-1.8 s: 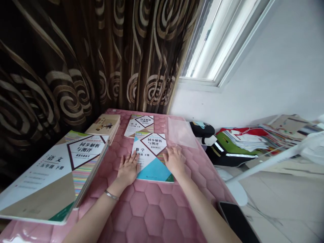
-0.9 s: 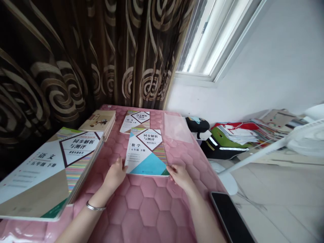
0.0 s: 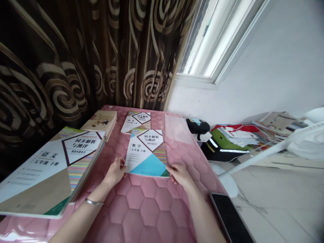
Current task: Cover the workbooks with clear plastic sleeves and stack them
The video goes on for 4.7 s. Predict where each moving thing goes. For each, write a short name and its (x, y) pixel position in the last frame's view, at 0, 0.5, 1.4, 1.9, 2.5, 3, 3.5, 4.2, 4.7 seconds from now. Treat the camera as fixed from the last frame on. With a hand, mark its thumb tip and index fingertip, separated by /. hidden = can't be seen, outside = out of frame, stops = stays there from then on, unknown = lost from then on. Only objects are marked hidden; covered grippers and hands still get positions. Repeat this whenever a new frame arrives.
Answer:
left hand: (126, 167)/(124, 163) (125, 166)/(124, 163) (123, 167)/(123, 161) (136, 175)/(141, 173) (127, 173)/(128, 173) (124, 173)/(128, 170) (140, 176)/(143, 172) (124, 170)/(126, 168) (121, 167)/(125, 165)
right hand: (166, 167)/(166, 171) (167, 165)/(167, 168) (167, 168)/(167, 171) (140, 177)/(140, 173) (162, 175)/(159, 174) (167, 175)/(162, 174) (146, 176)/(147, 174) (167, 176)/(161, 173) (167, 171)/(163, 171)

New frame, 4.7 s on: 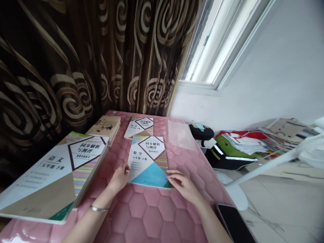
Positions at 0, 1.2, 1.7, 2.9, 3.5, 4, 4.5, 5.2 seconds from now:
left hand: (124, 172)/(128, 171) (134, 139)/(137, 136) (141, 173)/(145, 167) (130, 175)/(133, 171) (116, 170)/(124, 170) (116, 170)/(125, 169) (116, 172)/(124, 169) (147, 175)/(149, 174)
right hand: (170, 178)/(167, 178) (179, 166)/(179, 173) (179, 167)/(180, 172) (160, 178)/(161, 178) (176, 180)/(171, 176) (181, 180)/(172, 176) (179, 182)/(173, 176) (154, 175)/(152, 174)

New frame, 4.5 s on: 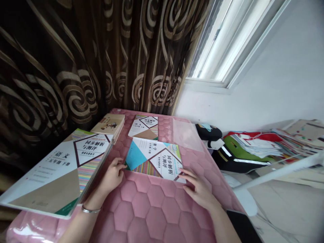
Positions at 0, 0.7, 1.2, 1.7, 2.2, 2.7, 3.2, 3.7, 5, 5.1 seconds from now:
blue and white math workbook in clear sleeve: (155, 158) (155, 158) (154, 157) (155, 158) (155, 159) (153, 169) (153, 151) stops
left hand: (119, 170)/(127, 167) (151, 175)/(153, 173) (126, 168)/(133, 168) (122, 168)/(132, 167) (128, 165)/(127, 165) (123, 156)/(123, 156) (138, 146)/(137, 141) (136, 152)/(137, 149) (146, 176)/(148, 173) (141, 174)/(143, 172)
right hand: (184, 184)/(177, 177) (158, 175)/(156, 174) (181, 180)/(173, 175) (184, 175)/(175, 170) (164, 147)/(162, 142) (170, 155)/(171, 158) (169, 155)/(167, 159) (170, 158)/(170, 155) (155, 176)/(156, 174) (160, 176)/(161, 175)

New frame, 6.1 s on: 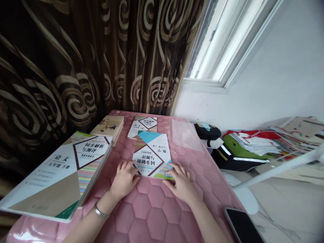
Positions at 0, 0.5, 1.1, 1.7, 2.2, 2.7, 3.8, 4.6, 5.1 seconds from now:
blue and white math workbook in clear sleeve: (152, 153) (152, 152) (153, 152) (151, 165) (150, 172) (153, 173) (152, 152) stops
left hand: (137, 176)/(139, 171) (146, 176)/(150, 174) (131, 173)/(135, 171) (125, 165)/(129, 164) (124, 182)/(119, 171) (123, 168)/(121, 161) (150, 168)/(151, 167) (136, 166)/(138, 167) (124, 164)/(130, 165)
right hand: (166, 180)/(167, 175) (157, 177)/(157, 175) (171, 175)/(167, 172) unknown

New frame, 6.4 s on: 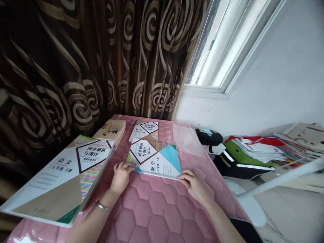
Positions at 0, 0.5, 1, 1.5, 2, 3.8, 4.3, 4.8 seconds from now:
blue and white math workbook in clear sleeve: (153, 158) (154, 159) (151, 172) (150, 184) (153, 178) (154, 169) (152, 169) (158, 151)
left hand: (127, 170)/(135, 171) (127, 171)/(136, 170) (120, 169)/(127, 168) (129, 166)/(136, 158) (136, 164)/(139, 159) (137, 167)/(138, 160) (136, 167)/(138, 157) (137, 157)/(137, 154)
right hand: (183, 179)/(177, 180) (162, 150)/(162, 145) (166, 161)/(169, 159) (164, 180)/(166, 187) (169, 177)/(172, 185) (174, 167)/(170, 168) (171, 167)/(167, 167) (178, 160)/(175, 160)

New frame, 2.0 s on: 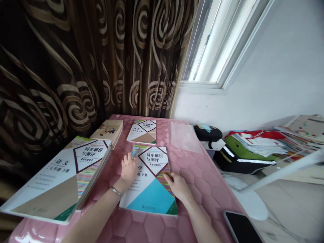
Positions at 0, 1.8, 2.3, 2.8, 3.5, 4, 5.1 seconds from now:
blue and white math workbook in clear sleeve: (150, 175) (149, 167) (147, 166) (152, 149) (139, 157) (73, 175) (71, 175)
left hand: (133, 162)/(136, 157) (132, 165)/(134, 159) (131, 165)/(134, 155) (131, 155)/(133, 153) (112, 151)/(113, 156) (50, 162)/(55, 166) (51, 171)/(52, 168)
right hand: (165, 174)/(168, 181) (168, 164)/(165, 165) (165, 164)/(162, 164) (172, 157)/(170, 157) (165, 160)/(166, 165) (90, 174)/(92, 179) (89, 176)/(100, 164)

